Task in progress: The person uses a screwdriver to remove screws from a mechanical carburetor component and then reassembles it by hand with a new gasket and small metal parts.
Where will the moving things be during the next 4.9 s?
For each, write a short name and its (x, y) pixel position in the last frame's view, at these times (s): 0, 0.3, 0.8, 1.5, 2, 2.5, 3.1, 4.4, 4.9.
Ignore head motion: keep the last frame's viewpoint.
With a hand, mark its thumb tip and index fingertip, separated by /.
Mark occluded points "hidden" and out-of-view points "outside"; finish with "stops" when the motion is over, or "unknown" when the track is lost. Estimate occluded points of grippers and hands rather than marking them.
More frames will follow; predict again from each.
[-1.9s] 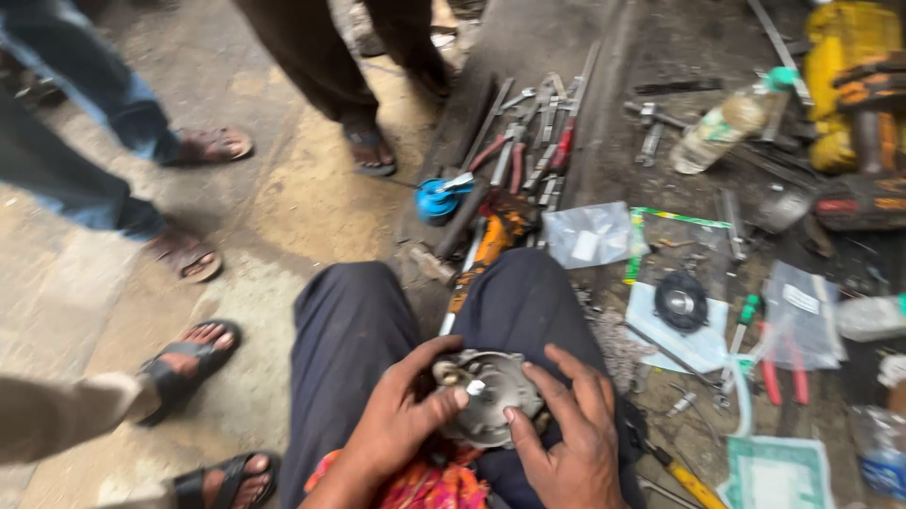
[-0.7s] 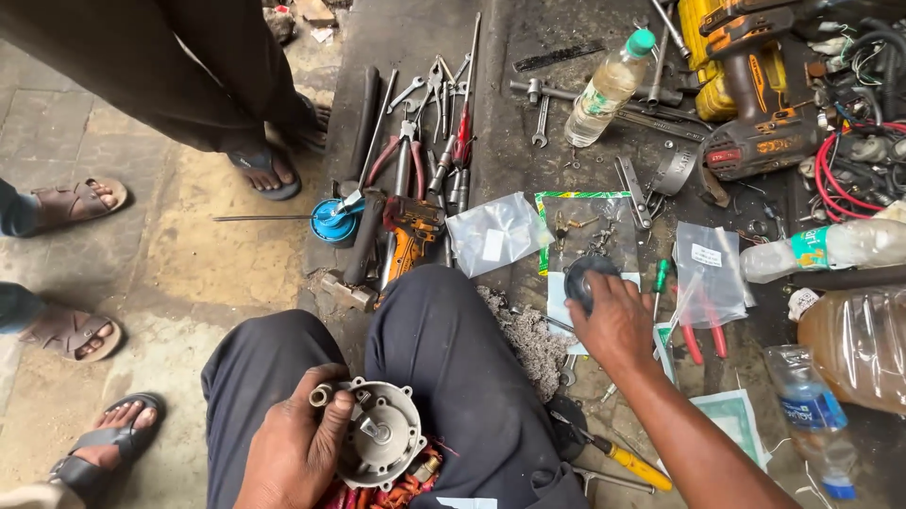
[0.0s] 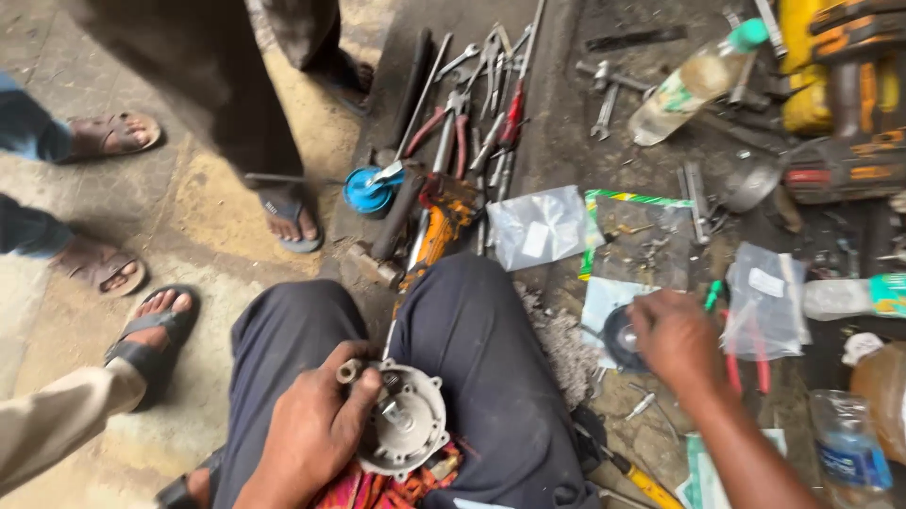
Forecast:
left hand: (372, 370)/(371, 350) (369, 369)/(369, 351) (343, 365)/(370, 347) (340, 377)/(369, 355) (348, 365)/(368, 365) (358, 363)/(368, 374) (360, 371)/(362, 371) (344, 369)/(380, 360) (343, 372)/(380, 366)
right hand: (630, 313)/(633, 301) (629, 263)/(632, 251) (648, 251)/(654, 244) (644, 258)/(655, 255) (598, 345)/(589, 324) (425, 394)/(425, 375) (403, 385)/(399, 372) (470, 380)/(460, 370) (429, 384)/(420, 368)

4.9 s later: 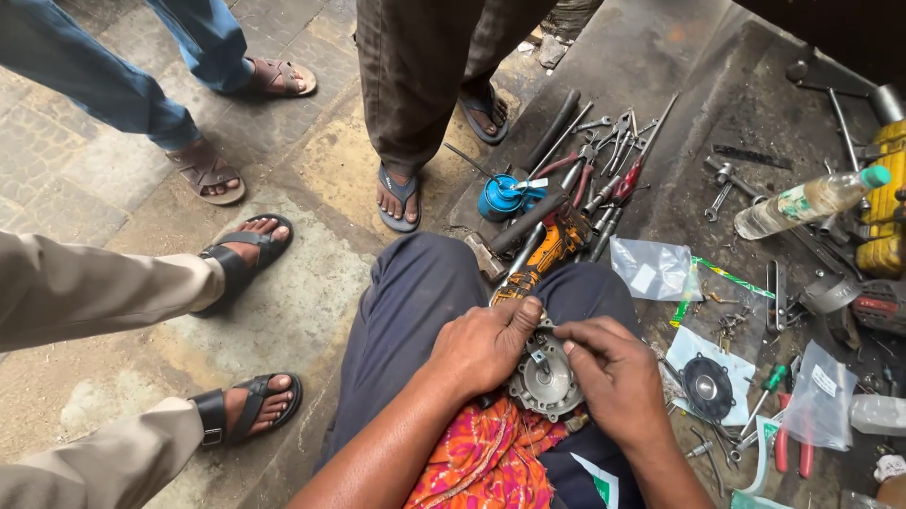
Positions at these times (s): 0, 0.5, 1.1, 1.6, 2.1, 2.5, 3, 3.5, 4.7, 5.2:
round metal carburetor housing: (546, 372) (545, 377) (540, 378) (535, 375) (531, 371) (529, 372) (526, 367) (529, 367) (548, 374) (546, 370)
left hand: (537, 302)/(528, 322) (542, 304)/(528, 330) (542, 306)/(526, 335) (540, 309)/(526, 320) (531, 301)/(520, 320) (529, 305)/(518, 322) (530, 305)/(520, 317) (531, 301)/(519, 319) (545, 329)/(528, 314) (551, 333)/(534, 303)
right hand: (572, 350)/(564, 335) (555, 346)/(558, 331) (551, 344)/(553, 330) (549, 340)/(550, 326) (543, 338)/(543, 324) (539, 335)/(544, 328) (537, 335)/(547, 333) (538, 331)/(550, 332) (640, 417)/(653, 403) outside

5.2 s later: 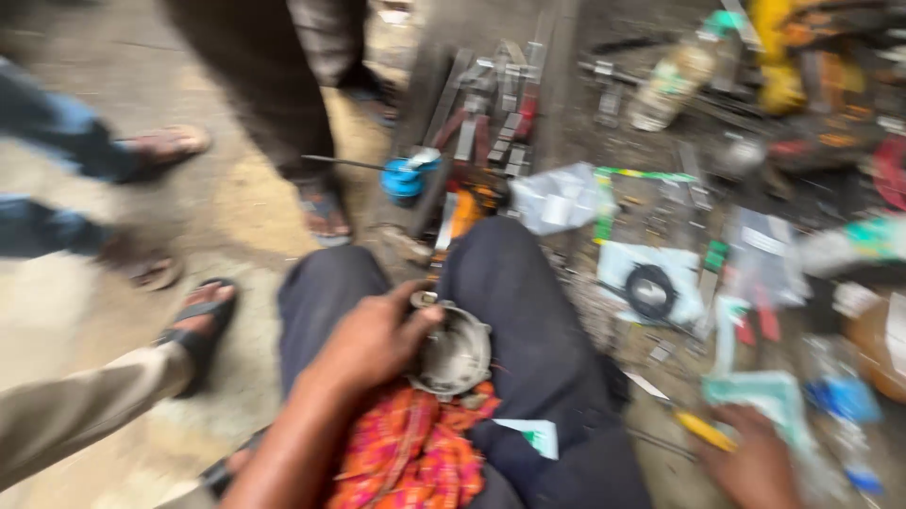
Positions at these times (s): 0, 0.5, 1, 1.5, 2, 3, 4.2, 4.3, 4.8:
round metal carburetor housing: (450, 349) (448, 337) (440, 342) (445, 343) (443, 340) (446, 336) (450, 334) stops
yellow-handled screwdriver: (685, 418) (609, 376) (444, 283) (426, 290) (408, 282) (435, 272) (422, 280) (429, 278) (434, 270)
left hand: (437, 314)/(423, 288) (441, 327)/(405, 285) (436, 316)/(399, 294) (444, 320)/(399, 288) (432, 322)/(399, 301) stops

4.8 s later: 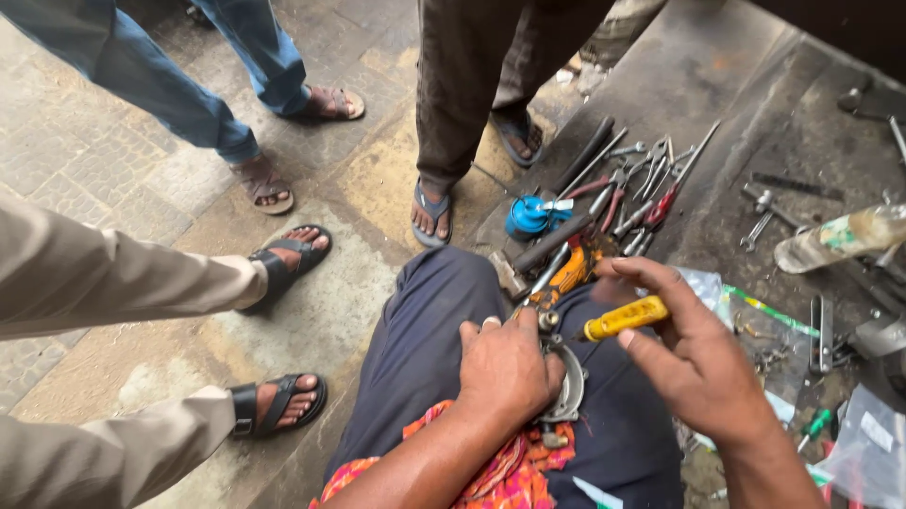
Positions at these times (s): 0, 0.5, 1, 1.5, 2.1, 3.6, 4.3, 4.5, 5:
round metal carburetor housing: (561, 380) (556, 386) (557, 385) (558, 383) (555, 388) (550, 407) (551, 390) (550, 395) (551, 401)
yellow-handled screwdriver: (606, 325) (609, 333) (596, 325) (609, 319) (595, 319) (631, 401) (652, 407) (640, 413) (685, 498)
left hand: (550, 365)/(524, 335) (550, 367)/(524, 334) (550, 365)/(524, 336) (552, 362)/(527, 331) (552, 364)/(525, 334) (533, 420)/(556, 356) (531, 389)/(549, 343) (533, 380)/(549, 335) (540, 381)/(558, 339)
right hand: (606, 329)/(622, 261) (605, 332)/(627, 266) (592, 319)/(618, 263) (596, 318)/(626, 264) (595, 322)/(612, 273) (689, 453)/(627, 390) (678, 460)/(632, 404) (674, 447)/(640, 399) outside/(672, 470)

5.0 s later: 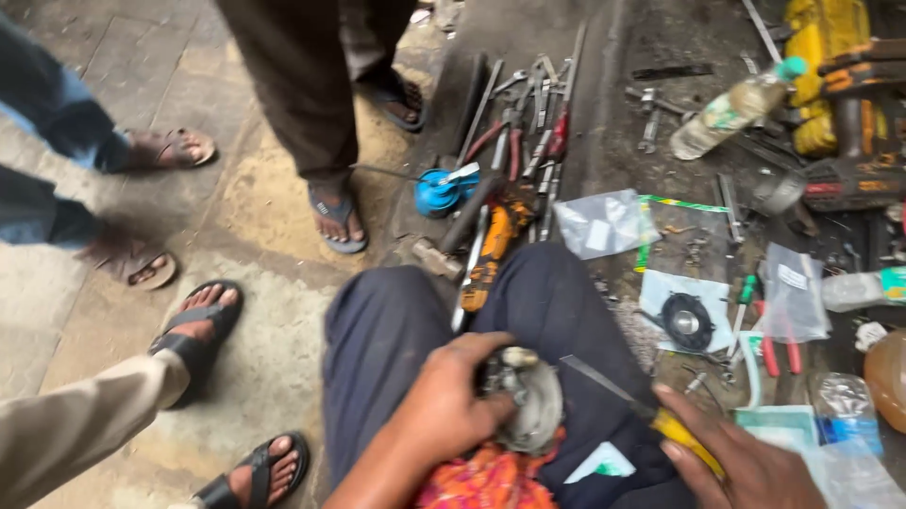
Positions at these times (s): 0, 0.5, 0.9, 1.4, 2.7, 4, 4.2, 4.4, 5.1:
round metal carburetor housing: (522, 403) (489, 410) (480, 395) (480, 395) (484, 387) (479, 393) (489, 395) (491, 395) (483, 400)
left hand: (505, 402)/(508, 343) (508, 398)/(477, 331) (439, 377)/(406, 336) (423, 368)/(399, 346) (447, 353)/(444, 338) (455, 365)/(461, 341) stops
right hand: (661, 456)/(648, 400) (666, 435)/(673, 419) (689, 266)/(680, 255) (670, 267)/(668, 258) (672, 280)/(676, 278) (474, 393)/(481, 385) (494, 397)/(490, 382) (499, 391)/(491, 378) (472, 388)/(471, 373)

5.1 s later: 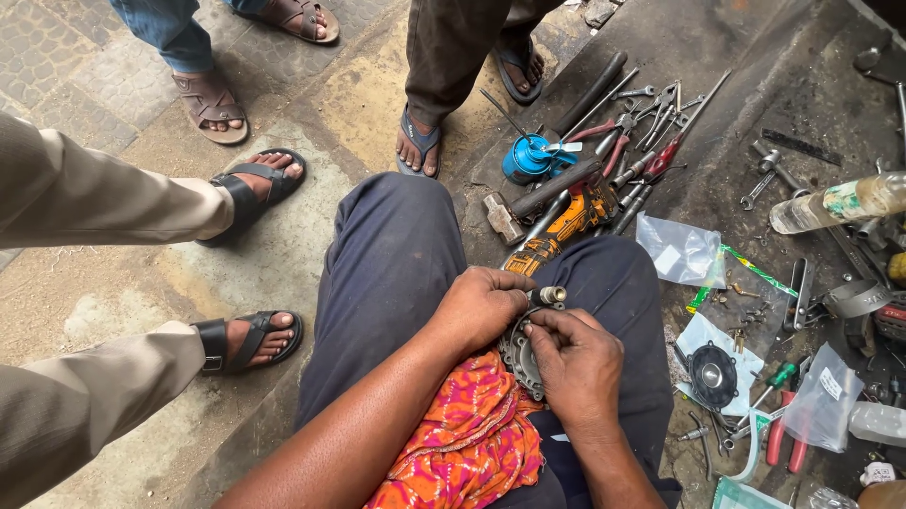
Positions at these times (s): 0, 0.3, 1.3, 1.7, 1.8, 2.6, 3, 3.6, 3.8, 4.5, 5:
round metal carburetor housing: (531, 348) (531, 349) (531, 347) (529, 349) (528, 345) (569, 340) (560, 339) stops
yellow-handled screwdriver: hidden hidden hidden hidden hidden hidden hidden hidden (636, 507) (697, 316) (683, 305)
left hand: (521, 300)/(531, 287) (522, 299)/(531, 288) (520, 298)/(529, 287) (519, 299)/(527, 288) (519, 299)/(528, 288) (557, 308)/(546, 270) (566, 316)/(559, 287) (564, 319)/(533, 264) (554, 311)/(529, 262) (560, 305)/(512, 268) (567, 305)/(521, 270)
right hand: (531, 328)/(535, 316) (531, 328)/(536, 317) (527, 329)/(537, 317) (528, 327)/(538, 317) (532, 330)/(539, 316) (636, 332)/(644, 321) (701, 498)/(702, 484) (625, 485)/(618, 461) outside/(644, 488) (722, 330)/(750, 288) (714, 316)/(727, 276)

